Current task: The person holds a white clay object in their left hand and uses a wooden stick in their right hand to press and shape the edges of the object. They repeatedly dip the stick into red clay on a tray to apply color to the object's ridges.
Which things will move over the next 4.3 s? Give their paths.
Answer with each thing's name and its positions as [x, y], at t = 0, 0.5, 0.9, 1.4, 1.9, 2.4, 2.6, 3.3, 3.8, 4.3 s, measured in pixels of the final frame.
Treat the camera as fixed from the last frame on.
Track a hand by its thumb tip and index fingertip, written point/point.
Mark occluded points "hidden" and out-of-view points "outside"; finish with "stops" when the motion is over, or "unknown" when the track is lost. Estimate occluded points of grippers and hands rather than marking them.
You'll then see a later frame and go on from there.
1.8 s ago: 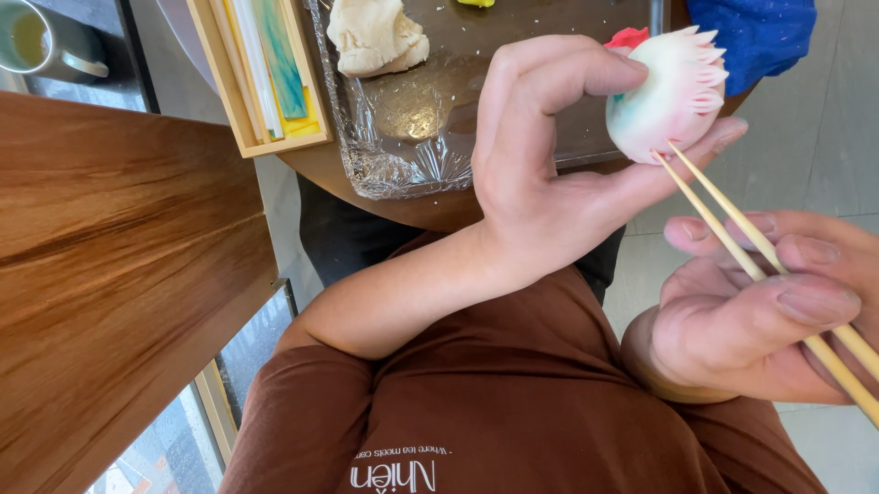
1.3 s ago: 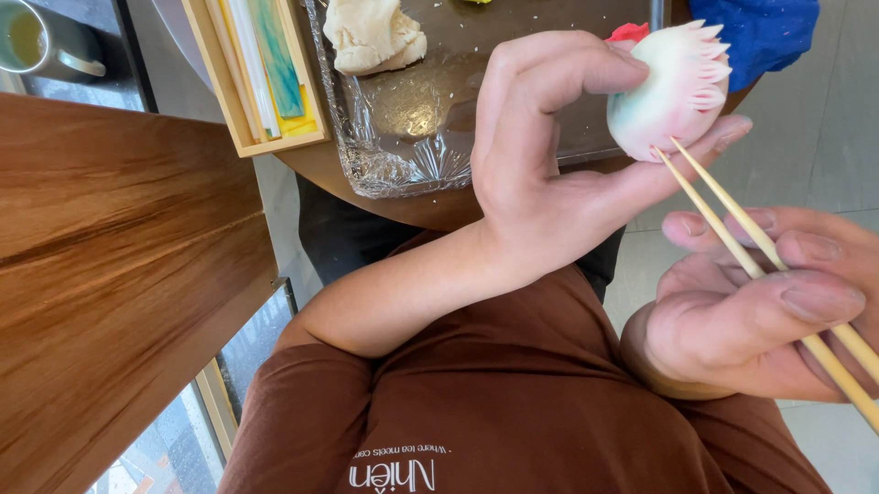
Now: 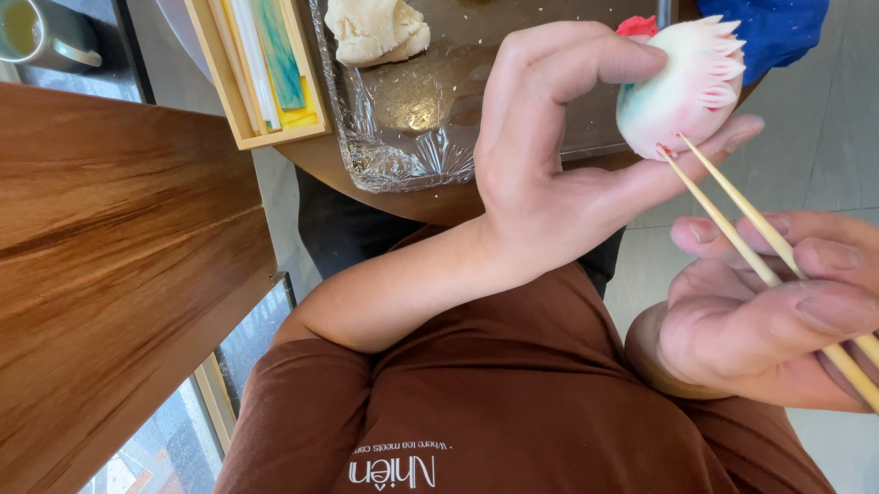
white and pink clay flower: [680, 89] [678, 91] [679, 92] [677, 94] [681, 96] [684, 100] [685, 102] [686, 105] stops
pair of pointed wooden chopsticks: [779, 268] [776, 275] [771, 287] [770, 284] [774, 280] [777, 274] [778, 272] stops
left hand: [743, 128]/[644, 59] [746, 129]/[640, 60] [742, 135]/[643, 60] [744, 134]/[639, 65] [744, 142]/[644, 67] [746, 146]/[642, 72] [747, 149]/[645, 73] [752, 154]/[646, 79] stops
right hand: [853, 304]/[804, 256] [845, 308]/[803, 261] [828, 313]/[792, 264] [827, 311]/[789, 263] [840, 309]/[796, 254] [846, 307]/[803, 260] [844, 301]/[802, 259] [850, 293]/[805, 256] [847, 297]/[805, 267] [858, 293]/[794, 267]

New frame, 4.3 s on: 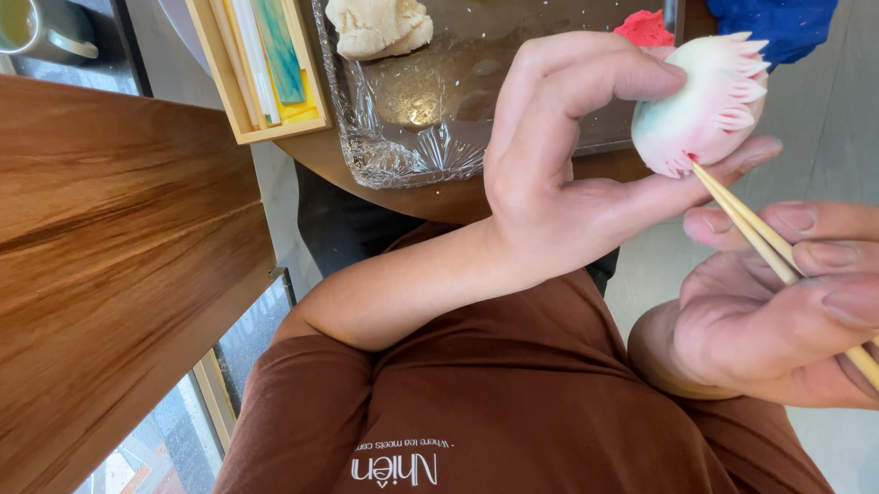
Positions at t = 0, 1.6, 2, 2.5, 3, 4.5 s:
white and pink clay flower: [699, 106] [630, 85] [619, 101] [618, 104] [633, 103] [680, 158]
pair of pointed wooden chopsticks: [791, 268] hidden [830, 21] [875, 38] outside [800, 339]
left hand: [765, 155]/[661, 79] [610, 97]/[623, 49] [596, 103]/[615, 73] [606, 108]/[615, 73] [646, 150]/[618, 67] [697, 204]/[666, 139]

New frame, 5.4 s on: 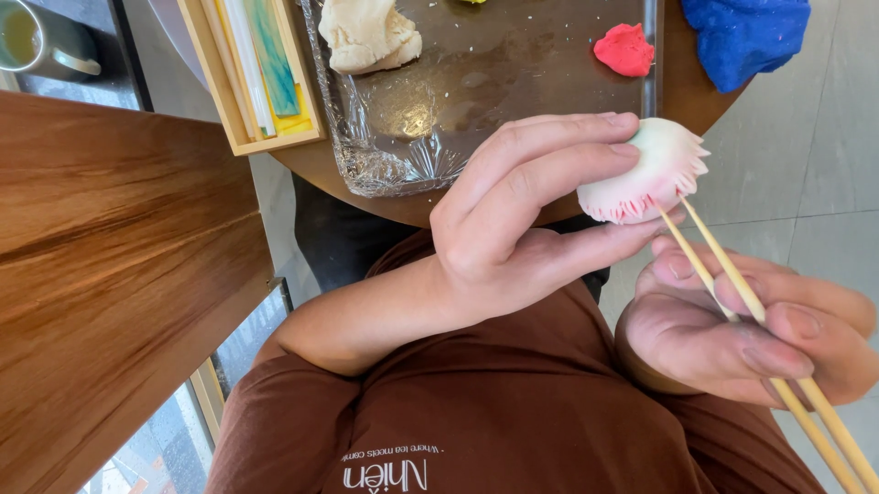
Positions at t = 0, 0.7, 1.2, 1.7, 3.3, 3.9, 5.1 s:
white and pink clay flower: [644, 172] [644, 173] [645, 175] [647, 176] [648, 178] [646, 180] [585, 87]
pair of pointed wooden chopsticks: [766, 340] [767, 341] [771, 341] [779, 338] [778, 327] [777, 327] [803, 153]
left hand: [663, 221]/[624, 156] [657, 225]/[623, 161] [653, 229]/[625, 162] [657, 229]/[627, 163] [655, 231]/[624, 166] [654, 230]/[623, 166] [602, 135]/[567, 58]
right hand: [803, 375]/[795, 306] [808, 369]/[784, 299] [812, 372]/[791, 305] [813, 383]/[803, 314] [823, 387]/[812, 311] [827, 390]/[810, 312] outside/[837, 174]

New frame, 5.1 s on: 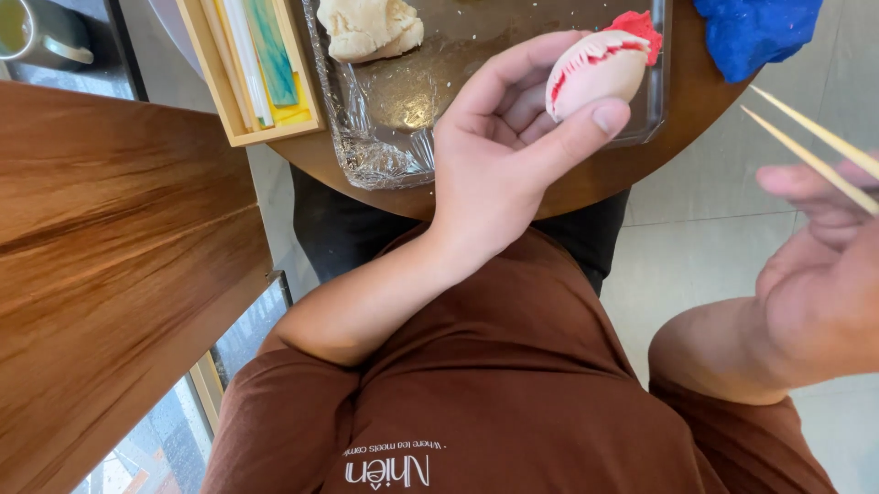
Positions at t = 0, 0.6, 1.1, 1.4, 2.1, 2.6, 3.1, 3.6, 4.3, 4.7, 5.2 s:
white and pink clay flower: [596, 75] [579, 65] [588, 58] [647, 38] [675, 70] [673, 74] stops
pair of pointed wooden chopsticks: [816, 145] [747, 111] [771, 123] [795, 181] [790, 250] [786, 257] [782, 264] stops
left hand: [613, 126]/[578, 46] [589, 94]/[569, 44] [606, 91]/[573, 40] [689, 90]/[614, 20] [728, 115]/[633, 50] [728, 116]/[634, 57] [728, 119]/[631, 60] [727, 123]/[629, 60] [733, 122]/[631, 57] [729, 123]/[631, 52] [728, 131]/[629, 61]
right hand: outside/[851, 167] [663, 76]/[658, 99] [786, 93]/[757, 102] outside/[822, 198] [863, 278]/[809, 237] [864, 275]/[805, 234] [853, 279]/[796, 230] [846, 274]/[792, 229] [850, 276]/[798, 235] stops

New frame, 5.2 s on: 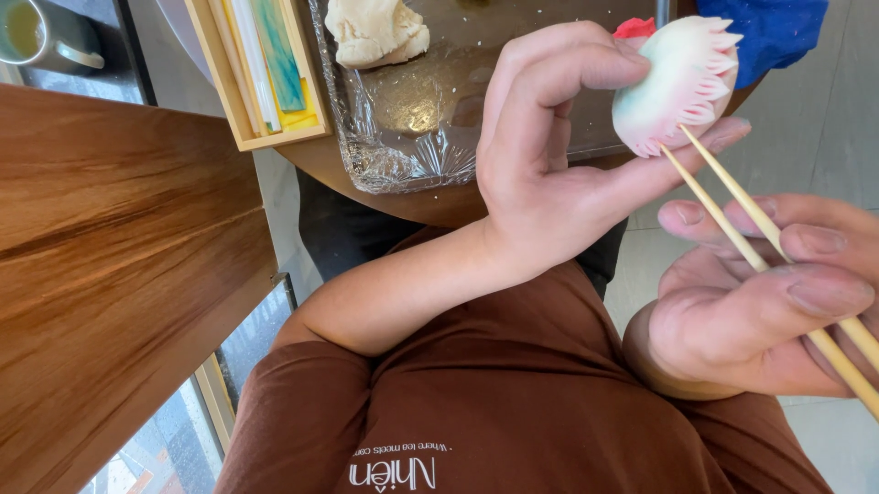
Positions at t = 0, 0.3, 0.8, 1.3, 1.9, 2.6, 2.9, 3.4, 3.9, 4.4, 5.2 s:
white and pink clay flower: [674, 86] [676, 88] [679, 94] [682, 98] [685, 96] [682, 99] [684, 99] [686, 102] [688, 106] [682, 98] [610, 110]
pair of pointed wooden chopsticks: [779, 265] [779, 263] [782, 255] [784, 255] [786, 258] [783, 261] [783, 261] [786, 266] [787, 271] [787, 272] [825, 168]
left hand: [728, 136]/[629, 66] [731, 141]/[633, 69] [733, 144]/[634, 76] [735, 151]/[638, 84] [741, 152]/[639, 84] [738, 153]/[636, 91] [737, 155]/[638, 89] [738, 158]/[642, 95] [740, 161]/[643, 100] [735, 153]/[634, 81] [614, 138]/[603, 74]
right hand: [848, 281]/[798, 239] [849, 280]/[792, 242] [856, 282]/[797, 241] [861, 285]/[805, 244] [863, 283]/[800, 241] [852, 275]/[795, 252] [852, 279]/[795, 251] [851, 280]/[795, 260] [858, 279]/[776, 281] [857, 289]/[797, 277] outside/[842, 210]

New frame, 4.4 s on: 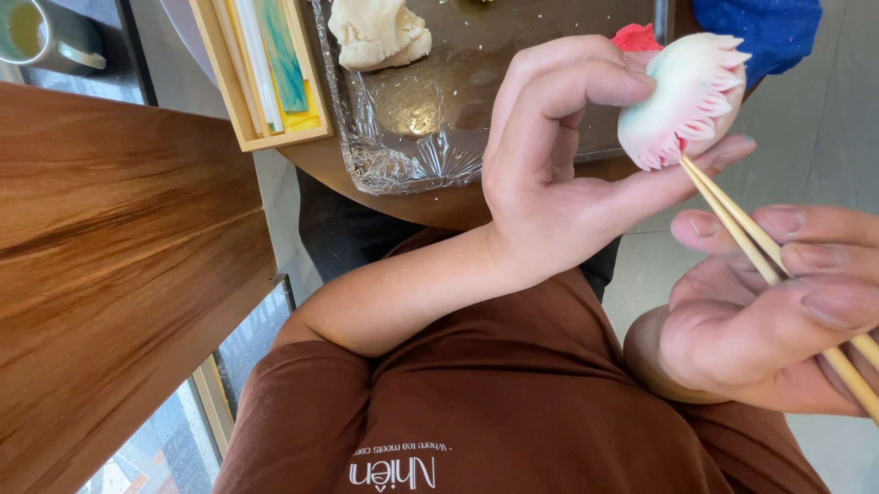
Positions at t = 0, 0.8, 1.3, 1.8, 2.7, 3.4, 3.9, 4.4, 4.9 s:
white and pink clay flower: [683, 102] [611, 113] [589, 93] [583, 67] [613, 135] [579, 202] [592, 212] [601, 211] [599, 211]
pair of pointed wooden chopsticks: [784, 272] [820, 172] [795, 115] [786, 91] [784, 174] [764, 230] [750, 271] [754, 310] [751, 310]
left hand: [734, 156]/[636, 85] [614, 141]/[604, 78] [572, 86]/[585, 80] [598, 102]/[566, 42] [625, 185]/[592, 80] [596, 241]/[568, 139] [620, 261]/[568, 154] [634, 251]/[580, 170] [630, 247]/[575, 171]
right hand: [853, 288]/[794, 277] outside/[837, 213] [876, 80]/[823, 97] [845, 58]/[790, 77] outside/[813, 160] [840, 240]/[774, 206] [838, 341]/[752, 271] [821, 368]/[775, 301] [789, 343]/[755, 288]

